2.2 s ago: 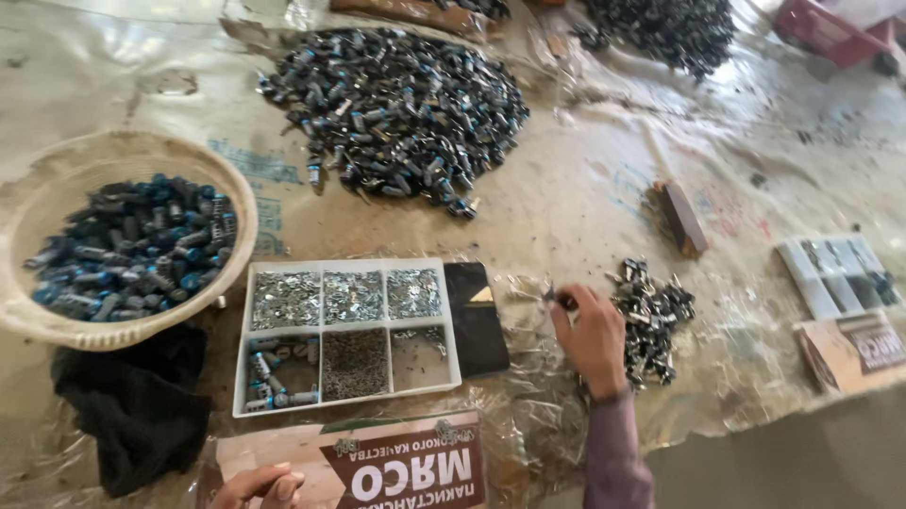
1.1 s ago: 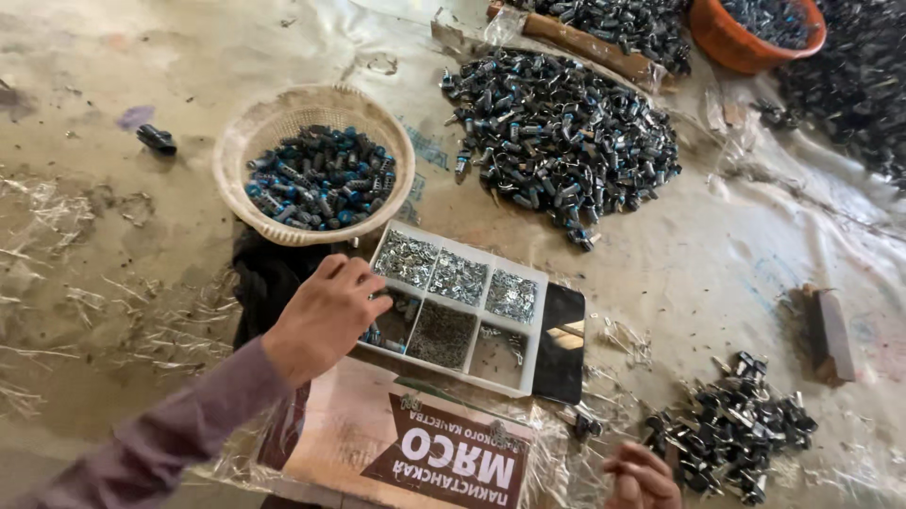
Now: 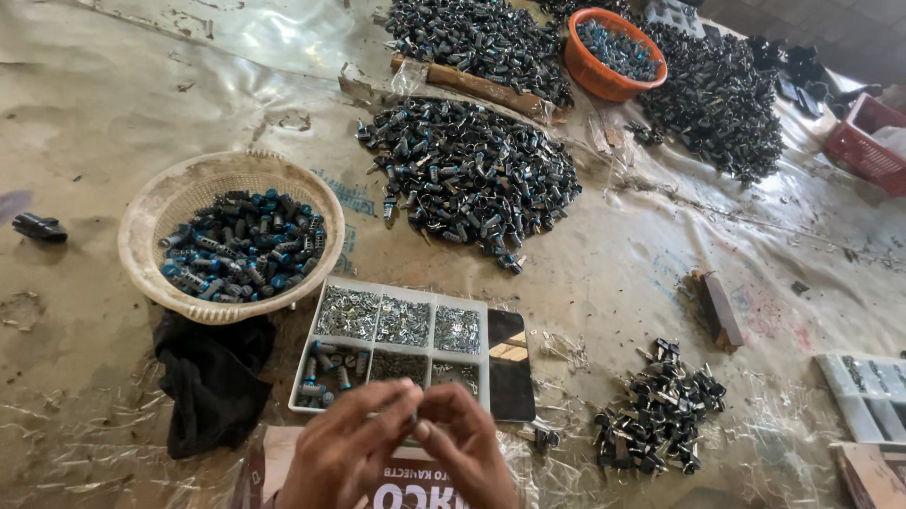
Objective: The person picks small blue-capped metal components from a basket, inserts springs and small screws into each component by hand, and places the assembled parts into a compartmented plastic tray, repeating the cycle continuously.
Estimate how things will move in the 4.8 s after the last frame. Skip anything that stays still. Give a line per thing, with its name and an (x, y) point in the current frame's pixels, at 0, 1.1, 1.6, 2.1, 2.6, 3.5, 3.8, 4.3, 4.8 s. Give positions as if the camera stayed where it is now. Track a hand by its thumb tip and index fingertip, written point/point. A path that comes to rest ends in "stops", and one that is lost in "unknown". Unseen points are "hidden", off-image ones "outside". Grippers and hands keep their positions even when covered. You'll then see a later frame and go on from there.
blue-capped slotted metal cylinder: (413, 416) (388, 352) (390, 359) (390, 355) (383, 351) (377, 353) stops
left hand: (403, 422)/(412, 390) (391, 368)/(381, 334) (392, 373)/(390, 341) (391, 370)/(385, 339) (384, 368)/(378, 335) stops
right hand: (417, 430)/(416, 415) (405, 351)/(403, 349) (398, 361)/(400, 359) (405, 353)/(406, 351) (403, 351)/(402, 337) (398, 358)/(397, 357) (395, 356)/(393, 354) (400, 357)/(401, 360) (392, 362)/(393, 356)

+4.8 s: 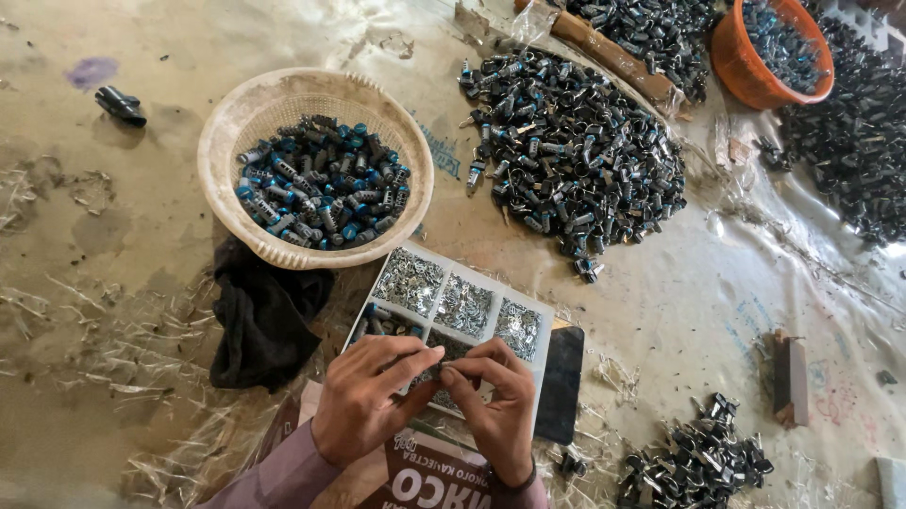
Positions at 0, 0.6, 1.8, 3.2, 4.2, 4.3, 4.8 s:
blue-capped slotted metal cylinder: (433, 370) (433, 366) (436, 372) (430, 379) (434, 395) (436, 403) (441, 480)
left hand: (434, 384)/(436, 352) (427, 377)/(434, 350) (430, 379)/(436, 350) (425, 384)/(436, 361) (432, 407)/(433, 377) (431, 416)/(433, 382) (436, 505)/(446, 455)
right hand: (446, 374)/(448, 368) (442, 377)/(446, 367) (445, 374)/(450, 369) (442, 378)/(441, 372) (441, 395)/(446, 382) (456, 397)/(452, 385) (452, 495)/(453, 444)

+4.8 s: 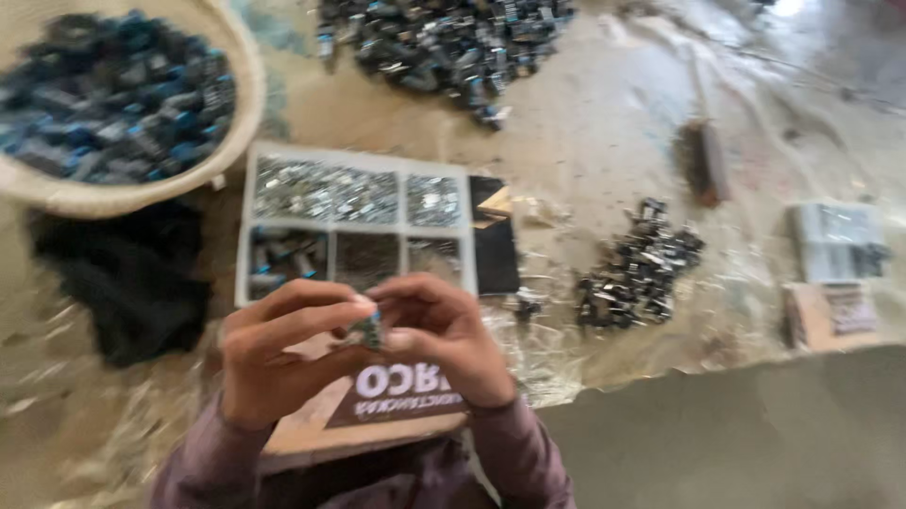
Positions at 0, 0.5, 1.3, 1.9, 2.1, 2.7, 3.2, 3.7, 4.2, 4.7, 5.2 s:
blue-capped slotted metal cylinder: (369, 327) (50, 462) (339, 412) (342, 408) (345, 414) (243, 444) (240, 433) (135, 429) (124, 425) (198, 433) (194, 421)
left hand: (376, 352)/(363, 301) (100, 468)/(10, 447) (348, 432)/(327, 390) (352, 427)/(336, 388) (349, 436)/(334, 394) (255, 459)/(223, 424) (254, 449)/(218, 416) (164, 444)/(102, 412) (153, 439)/(90, 411) (216, 446)/(176, 411) (216, 436)/(167, 408)
right hand: (397, 342)/(385, 300) (221, 449)/(222, 385) (362, 408)/(371, 400) (356, 407)/(355, 396) (363, 404)/(357, 391) (273, 213)/(285, 196) (266, 199)/(265, 188) (222, 389)/(195, 376) (289, 401)/(277, 391) (310, 465)/(281, 450) (297, 460)/(293, 427)

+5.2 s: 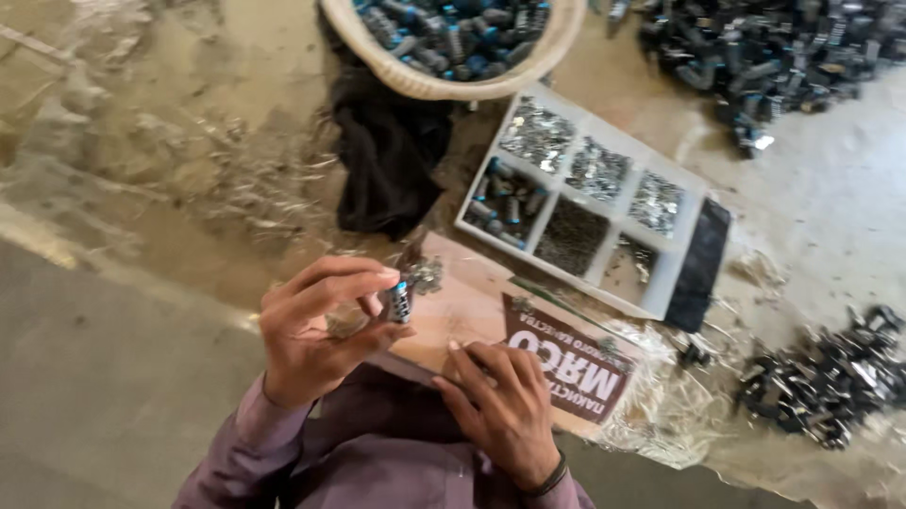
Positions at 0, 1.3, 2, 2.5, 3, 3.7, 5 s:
blue-capped slotted metal cylinder: (399, 301) (374, 312) (374, 313) (392, 332) (514, 400) (532, 408) (544, 416)
left hand: (407, 325)/(387, 277) (379, 336)/(354, 293) (386, 333)/(359, 289) (393, 355)/(376, 310) (504, 425)/(514, 376) (520, 430)/(535, 386) (532, 442)/(548, 404)
right hand: (440, 384)/(454, 352) (406, 398)/(391, 371) (415, 474)/(392, 448) (404, 384)/(439, 317) (541, 413)/(553, 406) (537, 407)/(554, 411) (534, 423)/(540, 398)

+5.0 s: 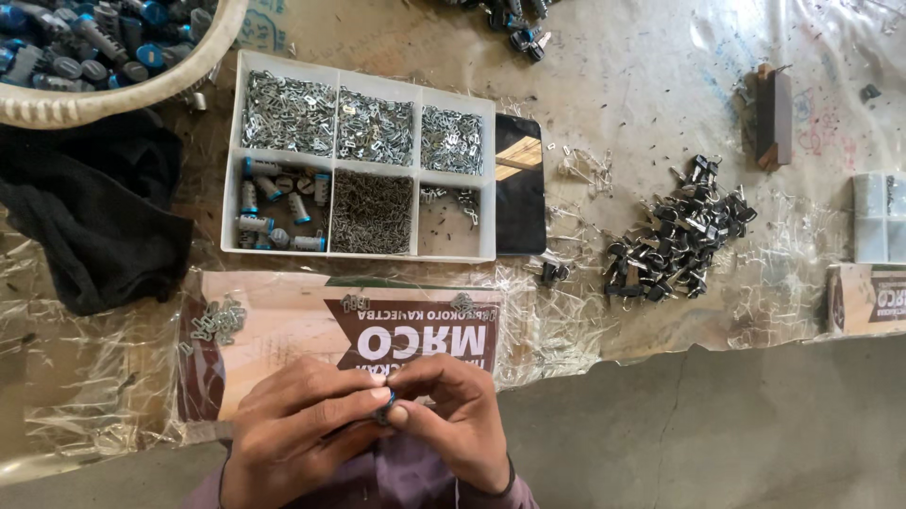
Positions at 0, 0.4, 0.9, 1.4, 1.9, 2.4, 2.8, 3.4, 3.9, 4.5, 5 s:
blue-capped slotted metal cylinder: (385, 406) (384, 410) (335, 364) (375, 376) (378, 379) (377, 377) (381, 399) (350, 370) (391, 387) (387, 392) (362, 397)
left hand: (386, 435)/(378, 394) (385, 434)/(374, 393) (344, 385)/(323, 346) (382, 402)/(365, 356) (378, 406)/(369, 358) (378, 404)/(368, 359) (380, 428)/(371, 378) (355, 394)/(336, 342) (392, 412)/(385, 365) (383, 419)/(380, 371) (363, 426)/(346, 375)
right hand: (395, 409)/(395, 381) (408, 414)/(402, 393) (351, 375)/(375, 298) (412, 433)/(410, 425) (400, 386)/(413, 376) (399, 387)/(394, 376) (396, 404)/(399, 390) (406, 392)/(481, 318) (441, 432)/(444, 433) (406, 382)/(423, 385) (387, 382)/(390, 361)

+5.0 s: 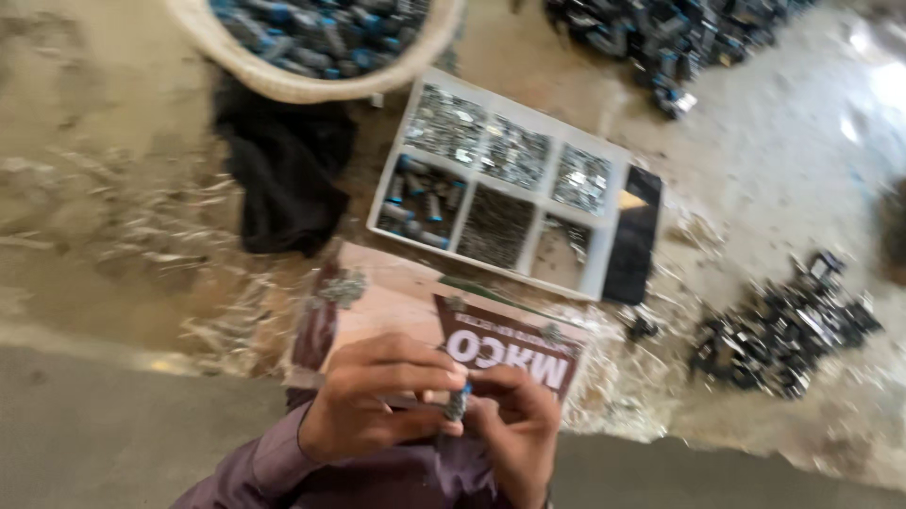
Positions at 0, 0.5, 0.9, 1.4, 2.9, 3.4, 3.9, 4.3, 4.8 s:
blue-capped slotted metal cylinder: (457, 402) (282, 335) (404, 378) (403, 377) (279, 325) (360, 352) (416, 379) (424, 374) (434, 384)
left hand: (450, 429)/(451, 377) (298, 358)/(266, 314) (396, 402)/(398, 351) (404, 404)/(398, 352) (290, 349)/(260, 302) (365, 376)/(350, 331) (415, 408)/(413, 357) (419, 401)/(417, 352) (427, 411)/(427, 360)
right hand: (465, 394)/(471, 374) (341, 369)/(382, 291) (439, 409)/(443, 400) (438, 408)/(445, 399) (343, 370)/(377, 297) (391, 403)/(396, 397) (435, 406)/(435, 380) (459, 382)/(470, 376) (451, 393)/(470, 381)

